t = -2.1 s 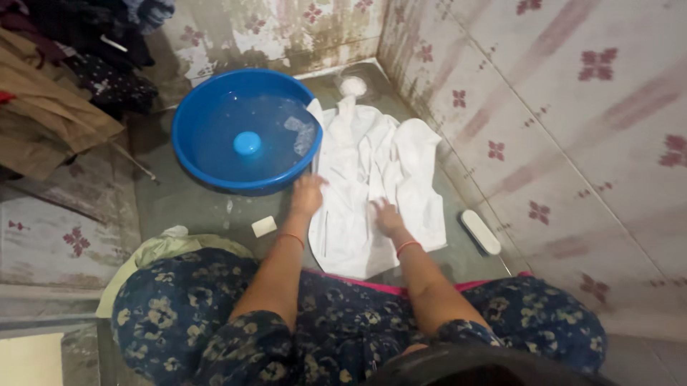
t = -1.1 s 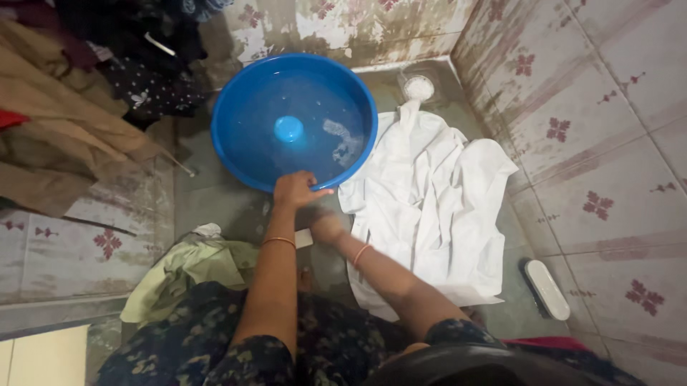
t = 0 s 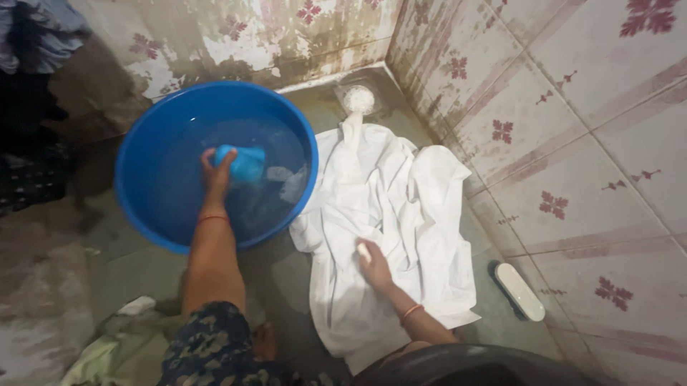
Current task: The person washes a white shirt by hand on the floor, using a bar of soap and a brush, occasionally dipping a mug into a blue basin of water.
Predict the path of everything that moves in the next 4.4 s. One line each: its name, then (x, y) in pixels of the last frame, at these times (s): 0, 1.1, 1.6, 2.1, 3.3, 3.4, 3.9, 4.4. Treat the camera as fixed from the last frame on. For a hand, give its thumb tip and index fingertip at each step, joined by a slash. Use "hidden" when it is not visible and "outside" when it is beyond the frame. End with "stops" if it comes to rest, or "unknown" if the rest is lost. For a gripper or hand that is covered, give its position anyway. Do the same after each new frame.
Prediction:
white shirt: (381, 225) (396, 240) (382, 222) (375, 211) (377, 215) stops
bar of soap: (364, 252) (414, 287) (436, 254) hidden hidden hidden hidden hidden
light blue plastic mug: (242, 164) (210, 232) stops
left hand: (235, 150)/(215, 148) (317, 210)/(308, 193) (360, 281)/(347, 248) (345, 305)/(327, 254) (332, 321)/(332, 255) (332, 320)/(331, 255) (335, 320)/(334, 255) (362, 307)/(370, 286)
right hand: (357, 260)/(356, 246) (412, 284)/(413, 278) (429, 252)/(432, 242) (370, 277)/(371, 267) (431, 259)/(437, 250) (406, 258)/(406, 253) (441, 255)/(448, 246) (441, 273)/(440, 266)

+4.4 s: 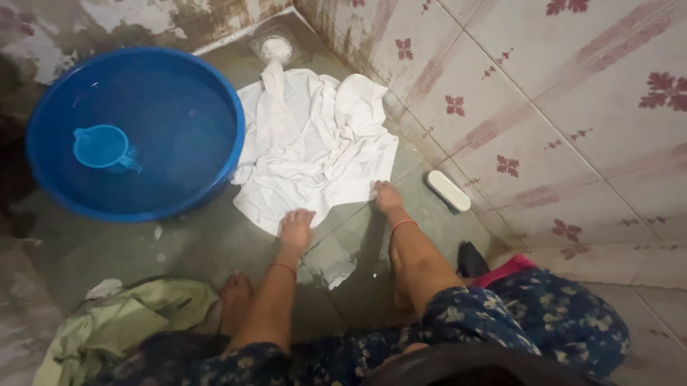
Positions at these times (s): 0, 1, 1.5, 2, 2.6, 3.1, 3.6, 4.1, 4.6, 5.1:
white shirt: (313, 148) (313, 142) (314, 147) (314, 146) (316, 145) (314, 143) (312, 145) (313, 141) (322, 148) (325, 162)
bar of soap: hidden (279, 208) hidden hidden hidden hidden hidden hidden (395, 194) (386, 172)
left hand: (316, 232)/(319, 213) (301, 235)/(264, 200) (300, 242)/(270, 200) (299, 242)/(270, 199) (299, 245)/(272, 201) (299, 244)/(272, 201) (298, 245)/(271, 203) (299, 229)/(270, 198) (299, 194)/(289, 171) (350, 260)/(357, 255)
right hand: (377, 188)/(377, 183) (281, 209)/(276, 199) (291, 197)/(284, 188) (297, 185)/(291, 176) (320, 178)/(319, 173) (289, 209)/(287, 203) (288, 191)/(282, 184) (289, 204)/(286, 195) (385, 196)/(388, 185) (378, 173)/(387, 162)

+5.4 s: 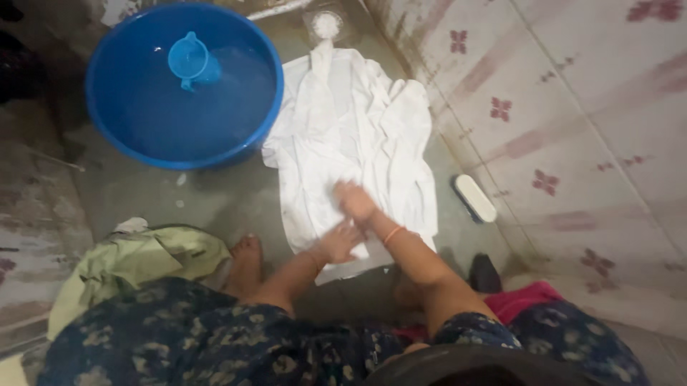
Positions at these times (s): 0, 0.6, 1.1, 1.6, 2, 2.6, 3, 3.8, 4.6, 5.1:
white shirt: (356, 161) (353, 158) (357, 158) (362, 179) (363, 178) (354, 183) (360, 181) (361, 181) (356, 187) (357, 189)
bar of soap: (396, 162) (362, 146) (335, 133) hidden hidden hidden hidden hidden hidden hidden
left hand: (354, 261)/(367, 241) (349, 273)/(362, 256) (327, 191)/(327, 171) (329, 259)/(329, 260) (333, 262)/(332, 258) (294, 177)/(285, 161) (340, 245)/(354, 226) (343, 258)/(354, 239) (341, 253)/(353, 237) (289, 186)/(286, 181)
right hand: (351, 214)/(337, 193) (307, 219)/(306, 218) (331, 137)/(333, 127) (319, 216)/(311, 210) (322, 210)/(316, 200) (350, 132)/(353, 124) (297, 222)/(292, 220) (306, 135)/(307, 130) (343, 138)/(346, 134) (331, 122)/(333, 122)

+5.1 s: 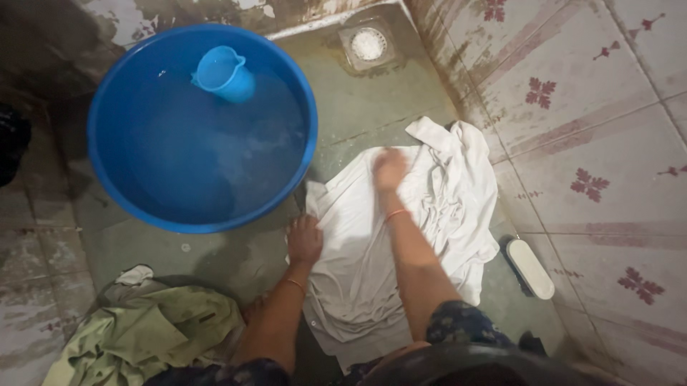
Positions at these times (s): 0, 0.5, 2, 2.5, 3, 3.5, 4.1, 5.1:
bar of soap: hidden hidden hidden hidden hidden (417, 210) (360, 244) (381, 161)
left hand: (317, 229)/(314, 223) (317, 236)/(316, 235) (331, 242)/(332, 222) (330, 239)/(331, 216) (329, 239)/(331, 220) (364, 186)/(363, 175) (360, 290)/(372, 271) (356, 283)/(366, 270)
right hand: (368, 159)/(370, 159) (349, 179)/(350, 171) (389, 205)/(391, 202) (349, 230)/(347, 222) (395, 210)/(396, 203) (412, 215)/(417, 201) (361, 251)/(355, 242) (380, 159)/(383, 151)

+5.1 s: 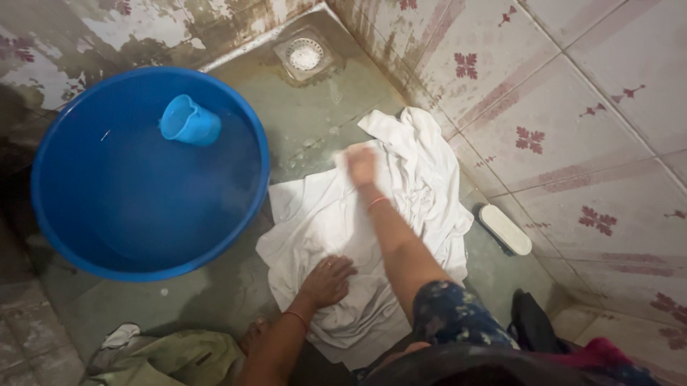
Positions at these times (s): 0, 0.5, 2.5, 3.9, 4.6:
white shirt: (365, 231) (366, 233) (356, 243) (342, 239) (333, 241)
bar of soap: (343, 160) (421, 195) hidden (363, 220) (365, 198)
left hand: (347, 284)/(353, 269) (325, 234)/(326, 220) (324, 240)/(323, 233) (349, 205)/(349, 197) (313, 226)/(309, 205)
right hand: (343, 158)/(343, 150) (415, 198)/(419, 187) (418, 230)/(419, 224) (363, 222)/(359, 217) (370, 194)/(362, 191)

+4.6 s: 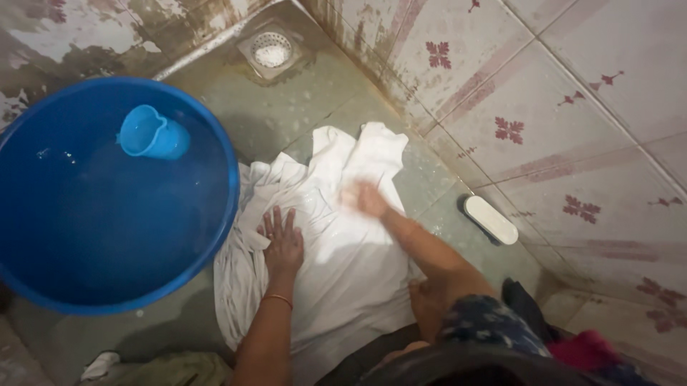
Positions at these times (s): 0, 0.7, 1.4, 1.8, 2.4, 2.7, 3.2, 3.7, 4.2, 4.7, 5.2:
white shirt: (320, 244) (325, 236) (329, 247) (314, 253) (314, 249) (313, 248) (315, 246) (314, 260) (324, 258) (324, 251) (312, 254)
bar of soap: (349, 197) (388, 130) (423, 169) (331, 260) (361, 179) (350, 204) (395, 189) (361, 225) (346, 246) (378, 206) (355, 286)
left hand: (298, 231)/(291, 210) (303, 228)/(295, 209) (332, 249)/(335, 250) (337, 273)/(321, 248) (339, 276)/(322, 252) (339, 276)/(323, 252) (344, 275)/(331, 253) (335, 262)/(336, 257) (312, 276)/(305, 256) (306, 271)/(304, 254) (335, 234)/(330, 217)
right hand: (354, 193)/(345, 190) (386, 138)/(388, 127) (418, 159)/(420, 165) (337, 243)/(330, 233) (354, 189)/(357, 179) (351, 196)/(353, 194) (385, 192)/(391, 185) (362, 231)/(357, 219) (347, 244)/(348, 233) (369, 213)/(372, 203) (360, 177)/(371, 164)

